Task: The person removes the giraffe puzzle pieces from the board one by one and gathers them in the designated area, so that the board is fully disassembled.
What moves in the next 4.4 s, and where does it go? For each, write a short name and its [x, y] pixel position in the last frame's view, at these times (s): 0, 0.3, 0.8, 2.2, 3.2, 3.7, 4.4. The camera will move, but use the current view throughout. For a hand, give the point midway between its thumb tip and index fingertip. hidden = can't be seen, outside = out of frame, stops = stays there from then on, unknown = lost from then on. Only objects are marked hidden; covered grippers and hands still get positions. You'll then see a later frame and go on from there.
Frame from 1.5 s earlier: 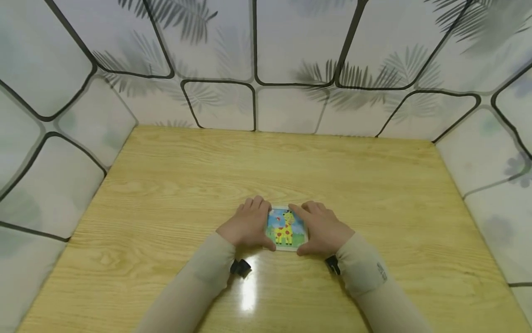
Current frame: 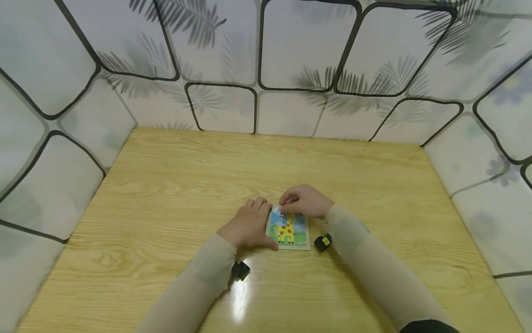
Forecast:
blue sky puzzle piece with white cloud: [277, 213] [277, 213] [277, 213] [298, 203] [339, 216] hidden hidden
left hand: [276, 227] [276, 227] [276, 218] [275, 215] [276, 222] [276, 219] [275, 217]
right hand: [280, 208] [279, 210] [276, 214] [299, 198] [328, 206] [281, 216] [283, 217]

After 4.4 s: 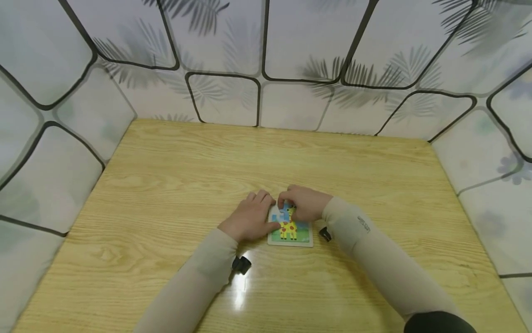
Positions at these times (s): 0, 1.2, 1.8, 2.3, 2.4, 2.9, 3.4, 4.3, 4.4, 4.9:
giraffe head puzzle piece: [288, 209] [360, 209] [360, 216] hidden hidden hidden hidden [365, 219] stops
blue puzzle piece with red sun: [303, 212] [303, 212] [303, 212] [303, 212] [303, 212] [300, 212] [303, 213] [360, 207] [368, 209] [386, 217]
right hand: [286, 214] [361, 204] [358, 208] [301, 213] [301, 214] [302, 215] [300, 212] [356, 201] [365, 203] [381, 211]

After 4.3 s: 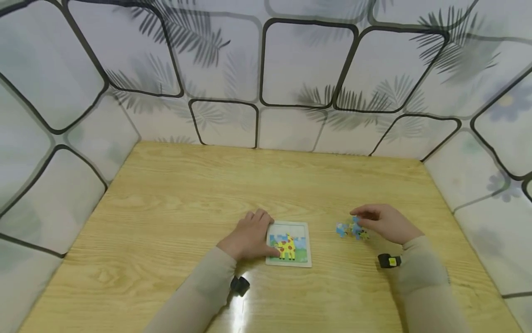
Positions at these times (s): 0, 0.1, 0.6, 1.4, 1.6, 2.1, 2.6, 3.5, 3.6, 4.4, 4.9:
blue puzzle piece with red sun: [355, 223] [364, 225] [382, 233] stops
blue puzzle piece with giraffe rump: [276, 240] [276, 240] [276, 240] [276, 240] [276, 240] [274, 242] [279, 244] [336, 245] [338, 248] hidden hidden
right hand: [352, 217] [361, 220] [378, 228] [344, 221] [305, 231] [276, 245] [281, 243] [336, 244] [337, 245] [298, 240] [284, 243]

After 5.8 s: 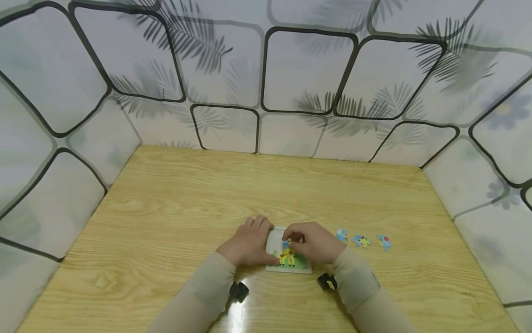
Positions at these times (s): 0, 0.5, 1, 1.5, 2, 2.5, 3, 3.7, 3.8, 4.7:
giraffe neck and body puzzle piece: [287, 248] [335, 241] [365, 257] stops
light blue puzzle piece: [300, 248] [300, 248] [300, 248] [300, 248] [300, 248] [299, 248] [301, 247] [350, 234] [362, 236] [382, 258]
right hand: [286, 243] [336, 234] [360, 250] [356, 250] [295, 249] [296, 249] [299, 248] [348, 233] [358, 234] [381, 255]

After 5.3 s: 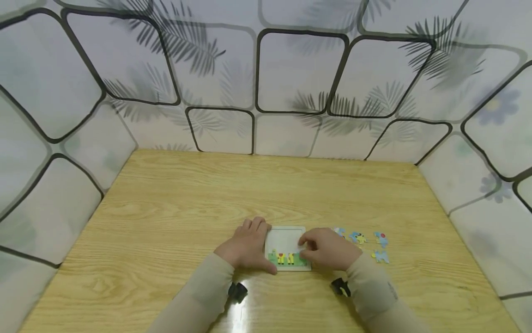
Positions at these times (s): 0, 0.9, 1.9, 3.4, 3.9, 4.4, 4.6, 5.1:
green puzzle piece with giraffe hind leg: [274, 258] [273, 257] [320, 257] hidden hidden [339, 266] stops
giraffe legs puzzle piece: [286, 259] [286, 259] [286, 259] [283, 258] [284, 258] [294, 250] [316, 241] [348, 249]
right hand: [299, 249] [275, 256] [320, 251] [287, 255] [287, 258] [299, 248] [318, 241] [350, 246]

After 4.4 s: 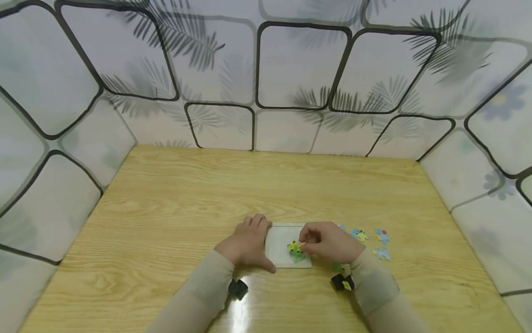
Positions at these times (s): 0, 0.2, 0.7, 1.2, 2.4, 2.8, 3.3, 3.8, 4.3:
giraffe legs puzzle piece: [295, 248] [316, 239] [349, 246] [359, 269] hidden hidden hidden [362, 271] [362, 271]
green grass puzzle piece: [298, 255] [298, 255] [298, 255] [298, 255] [298, 255] [298, 254] [296, 255] [343, 253] [382, 272]
right hand: [300, 246] [319, 238] [351, 244] [362, 268] [298, 249] [300, 254] [298, 253] [339, 247] [377, 265]

